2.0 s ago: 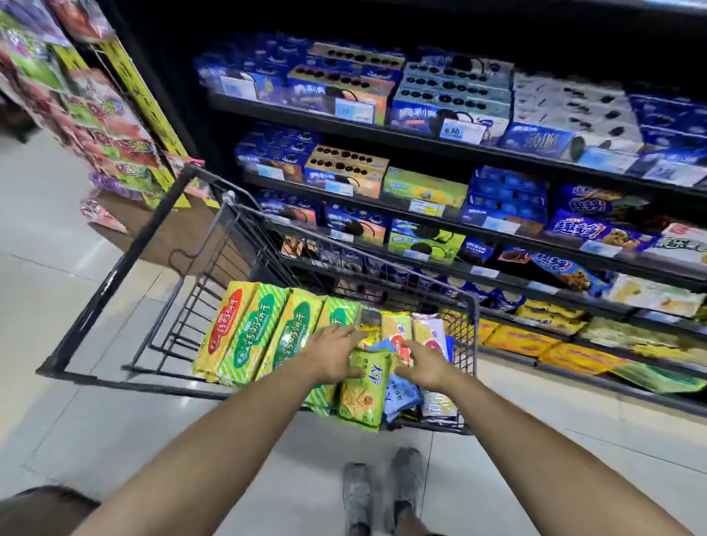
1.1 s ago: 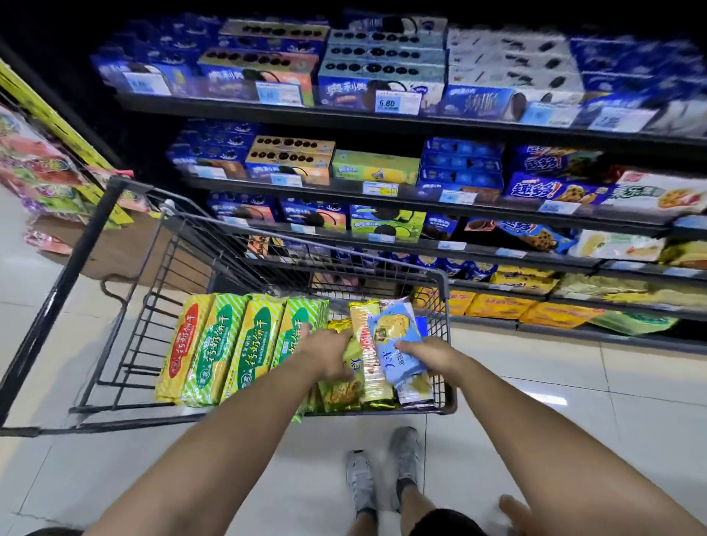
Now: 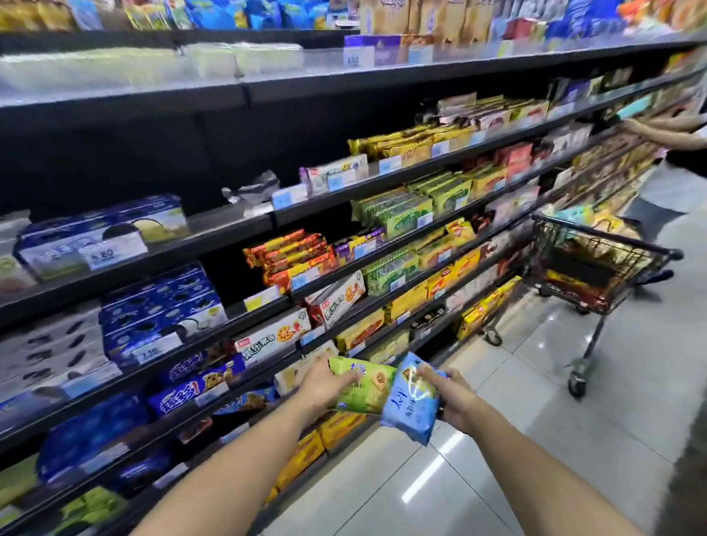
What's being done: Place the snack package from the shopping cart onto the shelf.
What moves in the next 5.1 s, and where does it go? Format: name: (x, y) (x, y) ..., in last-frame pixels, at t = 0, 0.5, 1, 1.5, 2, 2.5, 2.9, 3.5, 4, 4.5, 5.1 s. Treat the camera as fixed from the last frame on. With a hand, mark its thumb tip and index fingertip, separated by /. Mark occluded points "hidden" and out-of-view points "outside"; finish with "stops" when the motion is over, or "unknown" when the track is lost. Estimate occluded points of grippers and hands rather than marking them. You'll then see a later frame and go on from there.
blue cracker pack: (412, 398) (445, 345) (507, 275) (573, 177) (609, 47) outside (539, 12) (520, 23) stops
light green cracker pack: (362, 385) (400, 326) (456, 270) (530, 168) (566, 36) outside outside outside outside (573, 11) (546, 31)
left hand: (359, 378)/(352, 374) (399, 317)/(383, 308) (453, 267)/(447, 258) (525, 172)/(516, 165) (555, 41)/(549, 32) outside outside outside outside (547, 10)/outside (524, 31)/(522, 16)
right hand: (415, 372)/(431, 377) (455, 333)/(456, 328) (516, 274)/(532, 270) (578, 177)/(594, 176) (605, 53)/(620, 48) (562, 3)/outside (524, 11)/(526, 6) (510, 18)/(511, 21) outside (574, 9)/outside (549, 27)/(539, 18)

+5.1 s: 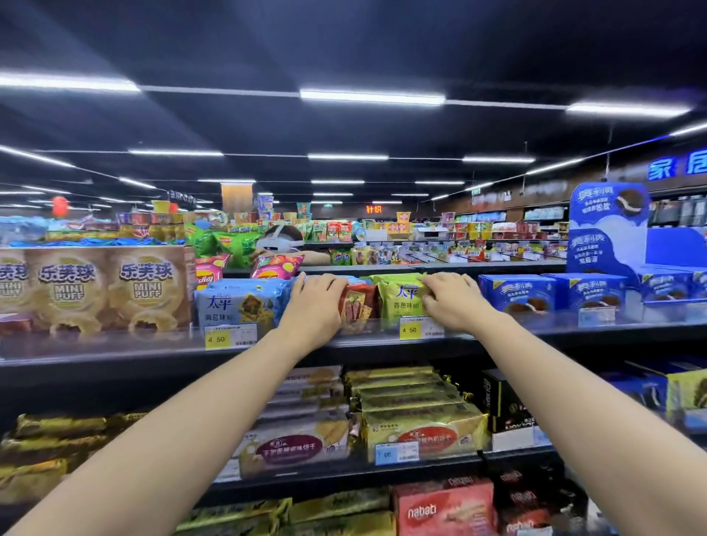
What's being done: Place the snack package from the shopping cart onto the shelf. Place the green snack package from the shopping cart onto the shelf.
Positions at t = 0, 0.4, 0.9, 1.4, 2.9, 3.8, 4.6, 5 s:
left hand: (333, 303)/(344, 278) (308, 321)/(314, 300) outside unknown
right hand: (425, 293)/(420, 276) (378, 306)/(377, 283) outside outside unknown

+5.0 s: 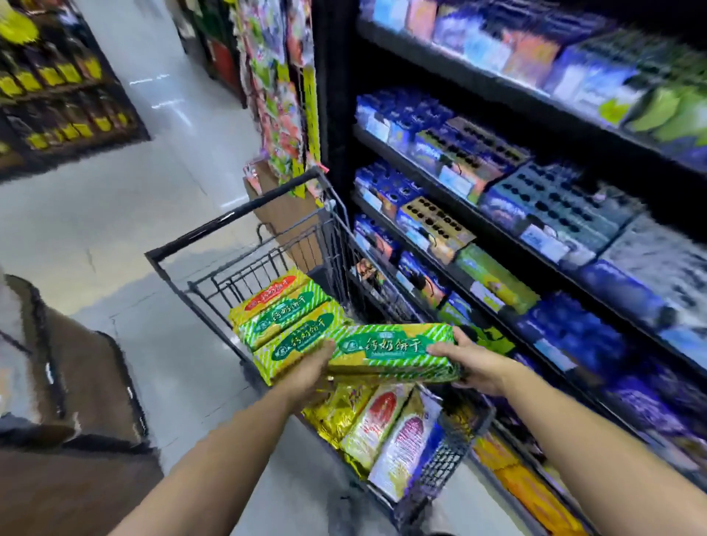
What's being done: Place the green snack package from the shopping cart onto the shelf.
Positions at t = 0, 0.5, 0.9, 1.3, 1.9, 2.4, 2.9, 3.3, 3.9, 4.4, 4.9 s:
green striped biscuit pack: (392, 349) (550, 417) outside outside hidden hidden hidden hidden hidden hidden hidden
left hand: (336, 343)/(340, 354) (510, 384)/(515, 405) outside outside unknown
right hand: (424, 351)/(432, 335) (632, 462)/(614, 452) outside outside unknown

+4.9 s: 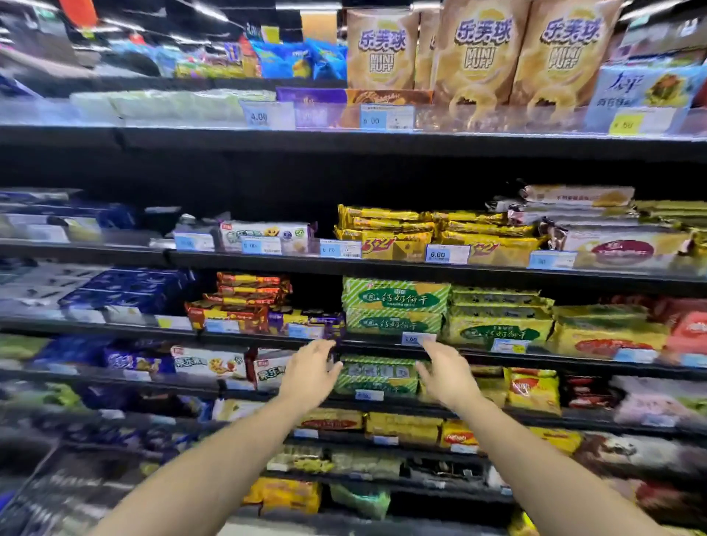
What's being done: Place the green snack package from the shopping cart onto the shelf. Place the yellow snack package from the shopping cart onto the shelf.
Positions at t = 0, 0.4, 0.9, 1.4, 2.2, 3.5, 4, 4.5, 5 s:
yellow striped biscuit pack: outside outside outside outside outside outside outside (127, 437) (207, 455)
left hand: (340, 360)/(331, 340) (202, 449)/(197, 431) outside outside outside outside outside (41, 417)/(70, 414) (153, 413)/(165, 416)
right hand: (416, 361)/(422, 341) (278, 420)/(277, 396) outside outside outside outside outside (35, 445)/(132, 461) (170, 472)/(194, 496)

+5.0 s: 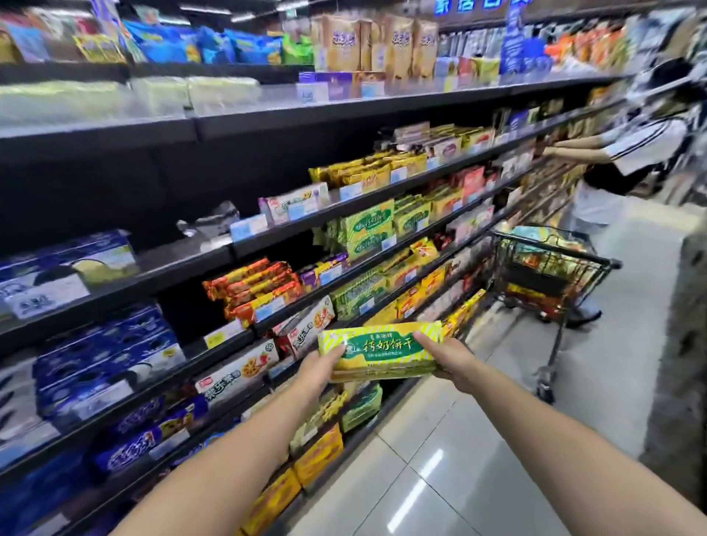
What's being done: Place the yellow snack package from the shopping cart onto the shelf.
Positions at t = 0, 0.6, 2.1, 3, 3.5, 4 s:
yellow striped biscuit pack: (381, 349) (447, 270) (473, 204) (436, 192) (424, 194) (424, 195)
left hand: (344, 346)/(340, 352) (413, 284)/(410, 283) (450, 226)/(430, 211) (418, 205)/(411, 208) (405, 210)/(402, 212) (419, 219)/(405, 213)
right hand: (414, 330)/(418, 345) (468, 291)/(467, 287) (474, 215)/(472, 206) (438, 197)/(439, 195) (428, 196)/(422, 188) (427, 199)/(424, 190)

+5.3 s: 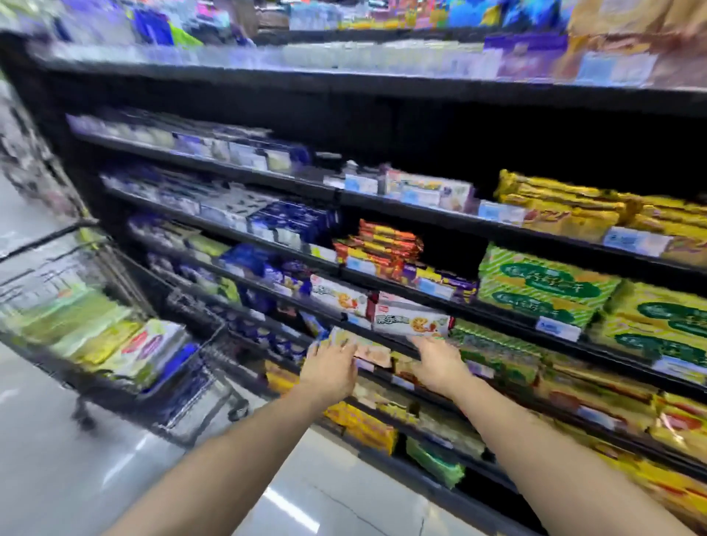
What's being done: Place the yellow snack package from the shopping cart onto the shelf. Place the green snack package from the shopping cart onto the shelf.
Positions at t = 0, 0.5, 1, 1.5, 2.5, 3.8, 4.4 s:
green striped biscuit pack: (50, 304) (50, 304) (50, 304) (50, 304) (60, 291) (78, 312) (158, 304)
left hand: (354, 364)/(352, 348) (171, 347)/(170, 340) (110, 320)/(116, 317) (47, 320)/(55, 321) (19, 286)/(29, 285) (53, 290)/(67, 291) (133, 280)/(140, 300)
right hand: (407, 359)/(406, 334) (213, 328)/(216, 313) (167, 293)/(168, 285) (108, 294)/(113, 290) (76, 280)/(93, 276) (77, 279)/(108, 285) (142, 291)/(156, 303)

